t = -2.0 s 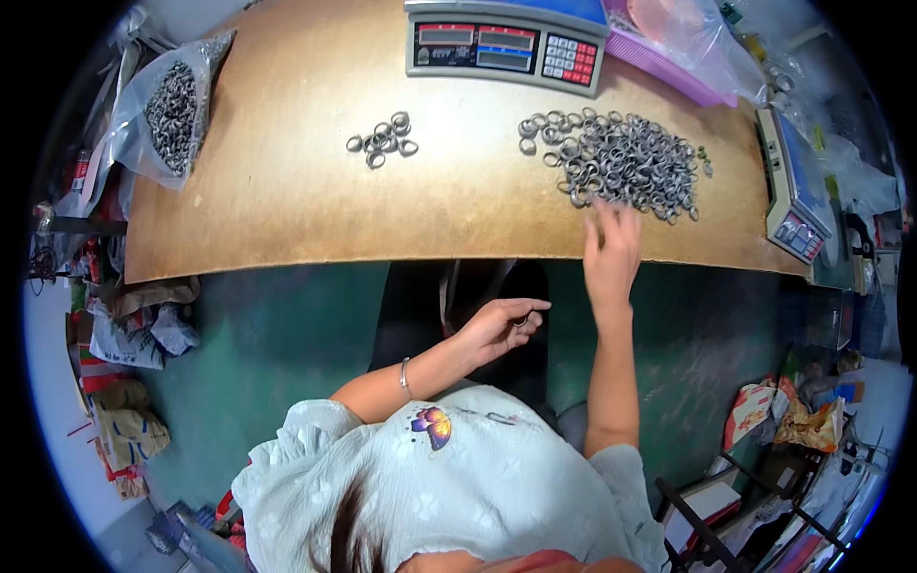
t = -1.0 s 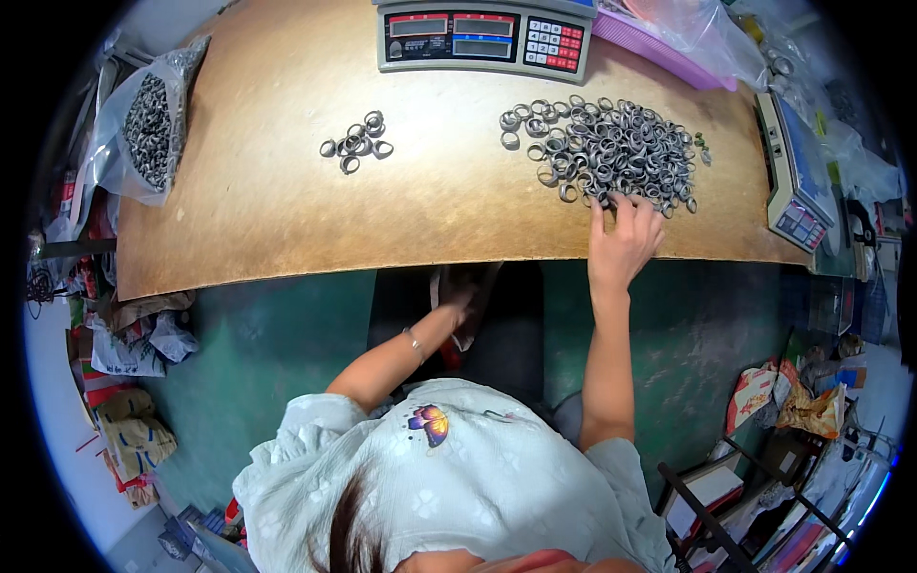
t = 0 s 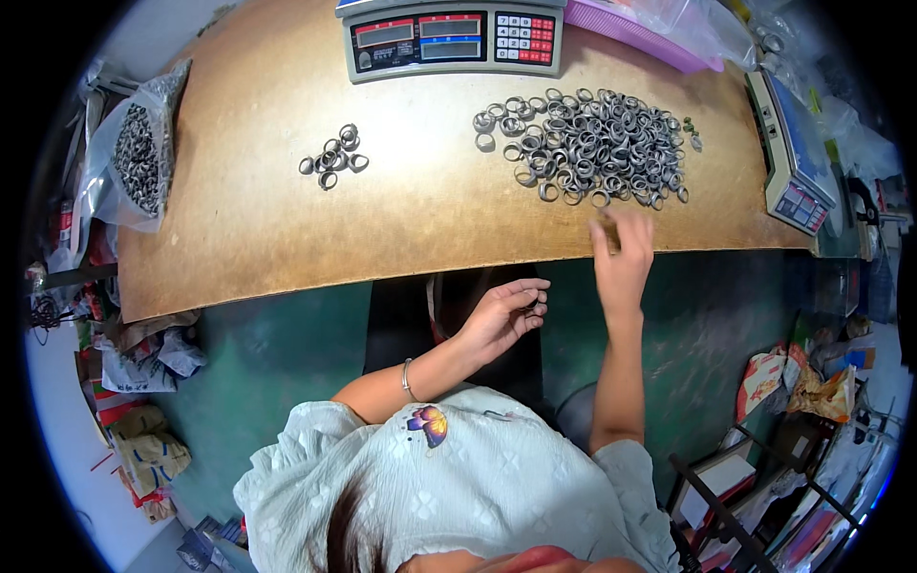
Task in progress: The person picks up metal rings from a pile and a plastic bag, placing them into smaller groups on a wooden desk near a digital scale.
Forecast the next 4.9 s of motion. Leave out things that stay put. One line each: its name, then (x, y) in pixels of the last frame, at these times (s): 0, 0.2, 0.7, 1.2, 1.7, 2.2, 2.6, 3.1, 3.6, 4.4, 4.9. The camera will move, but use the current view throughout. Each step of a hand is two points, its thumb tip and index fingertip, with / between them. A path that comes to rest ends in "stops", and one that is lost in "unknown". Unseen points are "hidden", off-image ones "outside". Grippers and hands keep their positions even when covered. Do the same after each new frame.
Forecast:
silver metal ring: (600, 199) (600, 204) (519, 304) (534, 297) hidden hidden hidden hidden hidden hidden hidden
silver metal ring: hidden hidden hidden hidden (612, 186) (542, 273) (530, 299) (525, 294) hidden hidden hidden
silver metal ring: hidden hidden hidden hidden hidden hidden hidden hidden (583, 202) (520, 310) hidden
left hand: (527, 289)/(540, 283) (480, 273)/(484, 266) (518, 288)/(537, 282) (534, 272)/(555, 270) (460, 268)/(461, 265) (528, 273)/(548, 273) (535, 288)/(552, 278) (522, 272)/(545, 266) (467, 274)/(467, 268) (519, 291)/(539, 285) (471, 277)/(473, 268)
right hand: (588, 232)/(595, 227) (597, 211)/(602, 210) (546, 266)/(553, 262) (562, 263)/(567, 257) (608, 194)/(613, 186) (557, 262)/(559, 254) (597, 184)/(605, 184) (546, 275)/(552, 268) (581, 209)/(585, 204) (569, 218)/(572, 209) (539, 210)/(548, 207)

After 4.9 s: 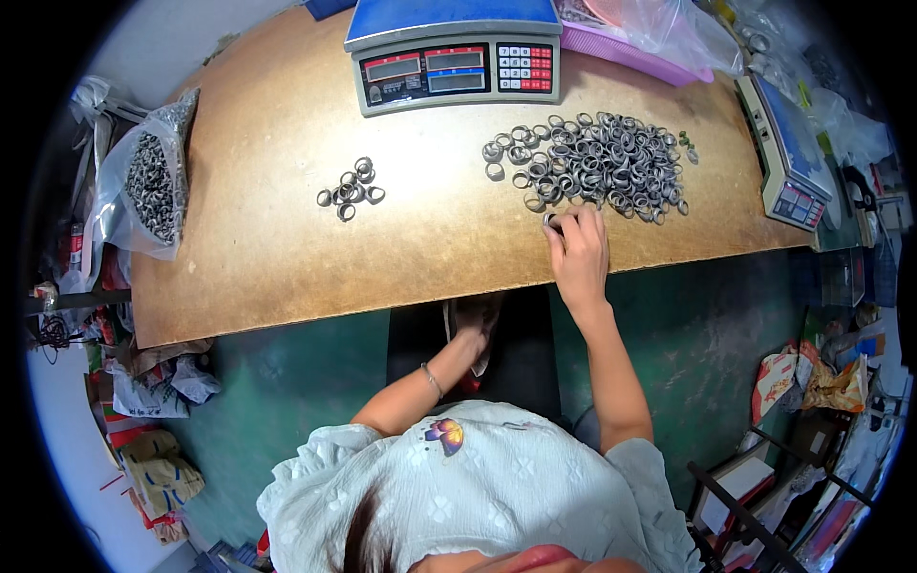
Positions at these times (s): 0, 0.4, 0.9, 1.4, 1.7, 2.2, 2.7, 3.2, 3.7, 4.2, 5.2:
silver metal ring: (550, 221) (516, 324) (537, 320) hidden hidden hidden hidden hidden hidden hidden hidden
silver metal ring: hidden hidden hidden (592, 216) (555, 283) (533, 332) (517, 329) hidden hidden hidden hidden
silver metal ring: hidden hidden hidden hidden hidden hidden hidden (555, 286) (531, 333) hidden hidden
left hand: (484, 300)/(486, 292) (503, 305)/(526, 308) (534, 292)/(552, 289) (473, 293)/(472, 285) (498, 291)/(517, 297) (539, 314)/(554, 306) (517, 303)/(528, 303) (492, 295)/(507, 295) (534, 295)/(556, 296) (483, 298)/(484, 295) (548, 309)/(560, 297)
right hand: (547, 233)/(556, 229) (534, 318)/(539, 309) (570, 258)/(579, 258) (588, 222)/(593, 220) (563, 292)/(567, 286) (597, 223)/(600, 218) (595, 232)/(600, 228) (560, 293)/(564, 288) (565, 253)/(573, 247) (586, 205)/(594, 203) (605, 218)/(613, 218)

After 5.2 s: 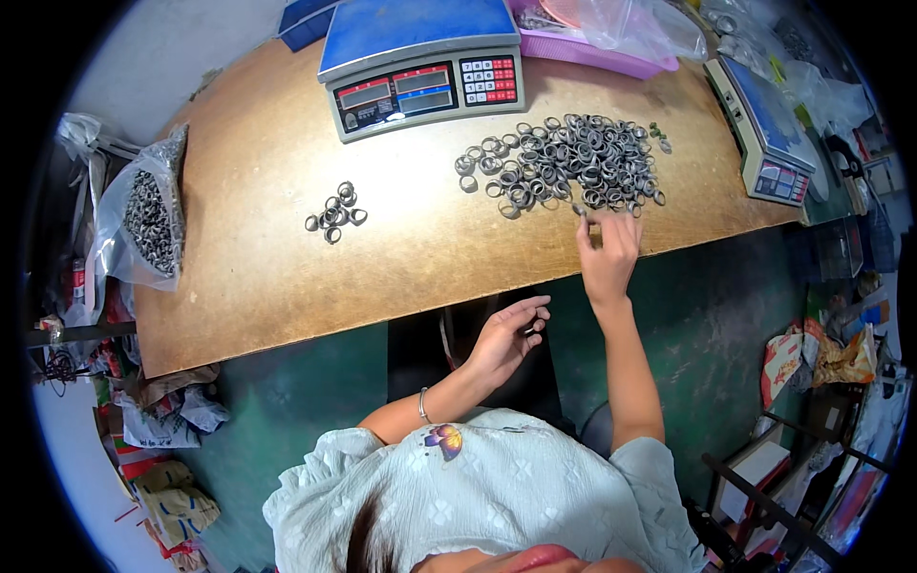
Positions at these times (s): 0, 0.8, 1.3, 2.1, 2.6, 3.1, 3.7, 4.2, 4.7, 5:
silver metal ring: hidden (581, 195) (525, 302) (511, 343) hidden hidden hidden hidden hidden hidden
silver metal ring: hidden hidden hidden hidden (540, 274) (523, 341) hidden hidden hidden hidden
silver metal ring: hidden hidden hidden hidden hidden hidden hidden (525, 296) (510, 329) (497, 348)
silver metal ring: hidden hidden hidden hidden hidden hidden hidden (548, 208) (541, 232) hidden
left hand: (536, 312)/(547, 299) (512, 305)/(521, 310) (502, 305)/(523, 308) (515, 310)/(526, 306) (466, 301)/(479, 299) (527, 325)/(536, 309) (507, 308)/(514, 301) (494, 302)/(511, 297) (510, 305)/(529, 301) (512, 317)/(526, 309)
right hand: (584, 218)/(592, 217) (575, 210)/(576, 204) (537, 312)/(537, 304) (542, 267)/(542, 254) (539, 278)/(543, 273) (549, 195)/(549, 189) (559, 216)/(567, 201) (533, 288)/(535, 277) (540, 239)/(545, 232) (532, 236)/(536, 231)

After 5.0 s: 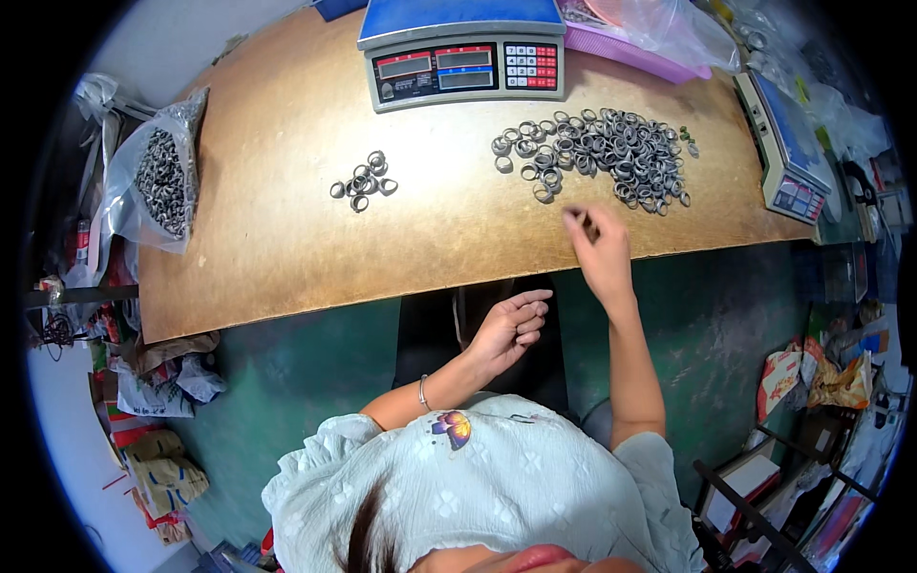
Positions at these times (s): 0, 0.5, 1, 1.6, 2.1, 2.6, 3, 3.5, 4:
silver metal ring: hidden (553, 250) (541, 329) hidden hidden hidden hidden hidden hidden
silver metal ring: hidden hidden hidden hidden (571, 205) (568, 223) (556, 262) (532, 323) hidden
left hand: (533, 303)/(547, 296) (480, 292)/(485, 290) (542, 313)/(558, 303) (529, 305)/(543, 295) (525, 298)/(544, 292) (521, 300)/(539, 288) (476, 289)/(481, 286) (532, 304)/(550, 290) (532, 302)/(544, 295)
right hand: (561, 223)/(565, 218) (554, 247)/(558, 244) (553, 184)/(559, 175) (553, 190)/(560, 182) (570, 216)/(573, 210) (569, 230)/(572, 226) (558, 271)/(561, 266) (566, 201)/(573, 192) (549, 196)/(552, 190)

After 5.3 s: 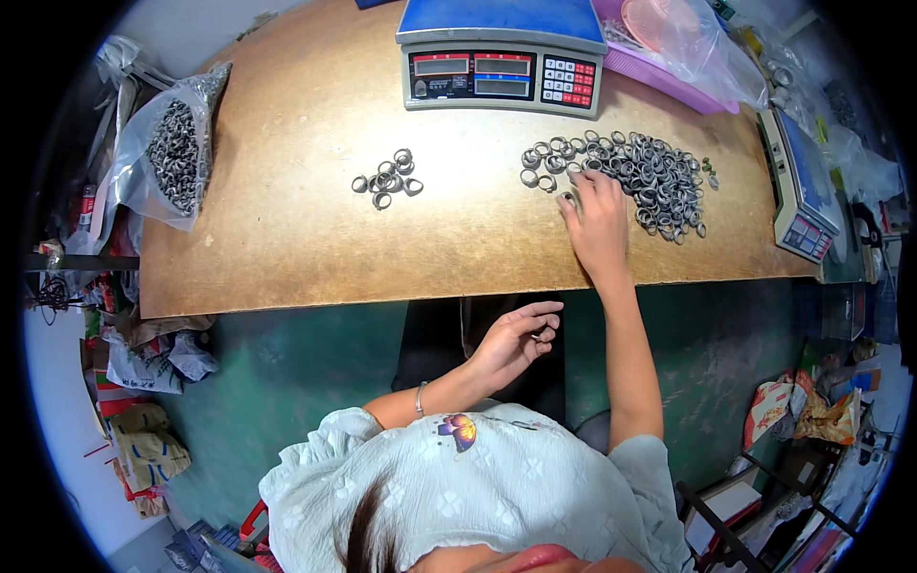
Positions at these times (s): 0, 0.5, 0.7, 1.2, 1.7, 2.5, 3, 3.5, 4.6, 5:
silver metal ring: (567, 199) (586, 232) (527, 324) hidden hidden hidden hidden hidden hidden hidden
silver metal ring: hidden (582, 192) (582, 192) (567, 237) (533, 339) hidden hidden hidden hidden hidden
silver metal ring: hidden hidden hidden hidden hidden hidden (627, 205) (573, 297) hidden hidden
silver metal ring: hidden hidden hidden hidden hidden hidden hidden hidden (641, 233) (588, 304)
left hand: (545, 320)/(560, 306) (536, 303)/(552, 291) (528, 298)/(544, 293) (481, 296)/(482, 290) (552, 319)/(565, 303) (564, 310)/(575, 300) (552, 315)/(561, 308) (527, 297)/(542, 297) (490, 303)/(490, 296) (568, 314)/(585, 309)
right hand: (568, 200)/(573, 186) (583, 243)/(580, 233) (557, 264)/(556, 250) (570, 246)/(573, 241) (639, 230)/(643, 223) (636, 229)/(636, 221) (628, 212)/(631, 205) (585, 303)/(589, 297) (638, 234)/(645, 231) (600, 298)/(602, 292)

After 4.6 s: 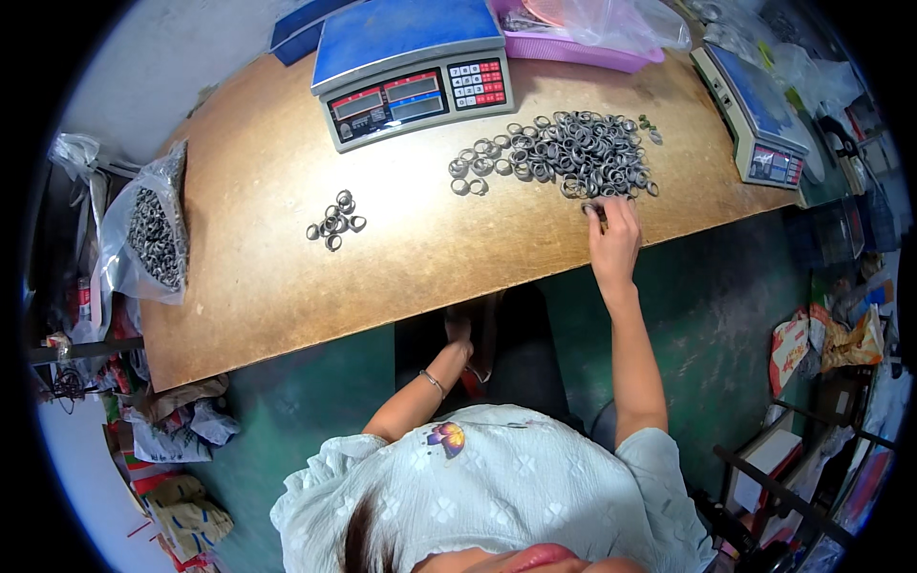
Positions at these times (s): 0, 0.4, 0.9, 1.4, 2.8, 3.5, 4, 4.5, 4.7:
silver metal ring: (590, 209) (550, 292) (540, 321) hidden hidden hidden hidden hidden hidden
silver metal ring: hidden hidden hidden hidden (619, 208) (584, 269) (573, 311) hidden hidden
silver metal ring: hidden hidden hidden hidden hidden hidden hidden (632, 198) (612, 214)
left hand: (473, 313)/(473, 306) (535, 307)/(553, 298) (535, 294)/(553, 292) (459, 312)/(459, 308) (532, 292)/(551, 286) (505, 305)/(518, 305) (577, 287)/(591, 282) (528, 301)/(534, 300) (470, 304)/(470, 302)
right hand: (588, 212)/(594, 207) (559, 284)/(561, 278) (551, 307)/(557, 301) (598, 209)/(603, 197) (555, 301)/(557, 295) (582, 279)/(586, 270) (616, 221)/(625, 223) (630, 202)/(636, 197) (610, 223)/(617, 220)

